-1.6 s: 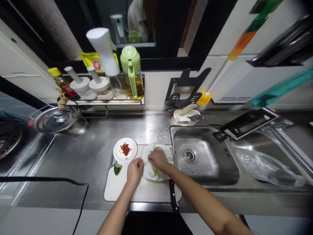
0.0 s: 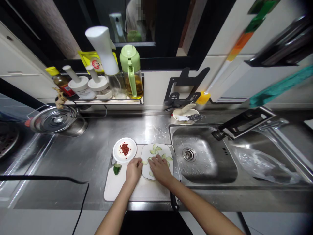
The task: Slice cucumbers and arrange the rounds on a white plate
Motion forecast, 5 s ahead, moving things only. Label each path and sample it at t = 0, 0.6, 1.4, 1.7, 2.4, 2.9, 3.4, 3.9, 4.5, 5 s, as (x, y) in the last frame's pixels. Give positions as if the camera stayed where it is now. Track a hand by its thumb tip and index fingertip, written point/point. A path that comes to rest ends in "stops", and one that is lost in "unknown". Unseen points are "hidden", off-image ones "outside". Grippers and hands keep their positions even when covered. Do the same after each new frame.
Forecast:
thin cucumber slice: hidden hidden (135, 169) (135, 169) (136, 170) (138, 171) (137, 171) (139, 171) (145, 160) (146, 160)
left hand: (141, 163)/(143, 161) (141, 162)/(142, 161) (132, 167)/(131, 163) (133, 169)/(132, 168) (134, 169)/(133, 171) (138, 173)/(138, 172) (133, 167)/(135, 171) (138, 170)/(137, 167) (144, 159)/(143, 158) (144, 157)/(145, 156)
right hand: (152, 166)/(149, 160) (152, 167)/(149, 161) (154, 169)/(153, 171) (155, 173)/(154, 175) (151, 178)/(150, 180) (142, 174)/(139, 173) (143, 174)/(140, 175) (144, 178)/(143, 178) (151, 168)/(148, 168) (152, 165)/(149, 165)

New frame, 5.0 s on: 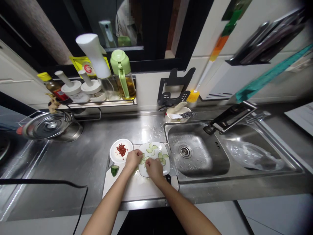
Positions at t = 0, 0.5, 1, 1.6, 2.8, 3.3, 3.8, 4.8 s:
left hand: (141, 156)/(142, 155) (141, 156)/(142, 156) (141, 155)/(142, 155) (128, 162)/(130, 162) (122, 155)/(123, 154) (143, 161)/(144, 160) stops
right hand: (149, 163)/(146, 164) (149, 163)/(146, 164) (148, 165)/(146, 166) (155, 168)/(154, 171) (157, 173)/(155, 175) (153, 170)/(152, 171) (148, 163)/(145, 160) (149, 162)/(146, 160)

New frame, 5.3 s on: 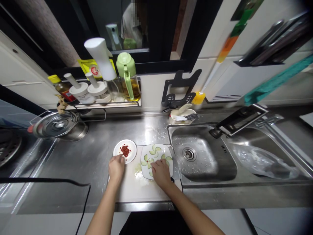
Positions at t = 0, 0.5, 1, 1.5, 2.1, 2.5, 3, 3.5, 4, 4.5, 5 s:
left hand: (122, 157)/(122, 155) (122, 156)/(123, 154) (122, 156)/(124, 154) (120, 158)/(121, 158) (126, 161)/(128, 159) (132, 156)/(134, 155) (154, 152)/(155, 151) (154, 152)/(156, 151) (154, 152)/(156, 151) (148, 154)/(150, 152) (121, 158)/(123, 156)
right hand: (153, 167)/(151, 167) (154, 168)/(152, 168) (154, 168)/(151, 168) (156, 168)/(154, 169) (155, 168)/(153, 168) (156, 166)/(154, 165) (160, 157)/(158, 153) (159, 155)/(156, 151) (159, 155)/(156, 152) (159, 157)/(157, 153) (158, 162)/(155, 160)

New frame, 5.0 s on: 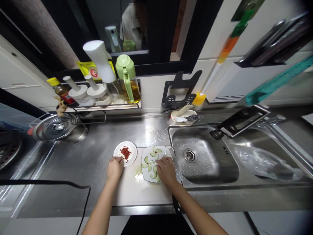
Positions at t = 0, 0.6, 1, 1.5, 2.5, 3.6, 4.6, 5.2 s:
left hand: (121, 160)/(123, 158) (121, 161)/(123, 160) (138, 159)/(140, 159) (163, 163)/(165, 164) (165, 164)/(165, 166) (142, 162)/(143, 162) (125, 162)/(125, 164) (153, 174)/(154, 176)
right hand: (158, 165)/(155, 162) (163, 167)/(160, 166) (172, 170)/(169, 167) (174, 170)/(170, 167) (170, 167)/(166, 164) (170, 169)/(166, 165) (168, 172)/(164, 170) (164, 178)/(160, 175)

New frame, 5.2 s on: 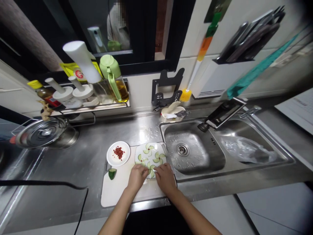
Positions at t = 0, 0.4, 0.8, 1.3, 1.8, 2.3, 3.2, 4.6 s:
left hand: (147, 170)/(148, 172) (149, 169)/(149, 173) (149, 169)/(149, 172) (149, 169)/(151, 170) (137, 168)/(138, 166) (141, 173)/(140, 171) (141, 175)/(137, 171) (138, 183)/(136, 177)
right hand: (157, 172)/(154, 170) (155, 173)/(151, 171) (154, 173)/(151, 171) (155, 172)/(151, 170) (163, 170)/(159, 165) (167, 169)/(166, 161) (164, 166)/(162, 163) (161, 172)/(163, 158)

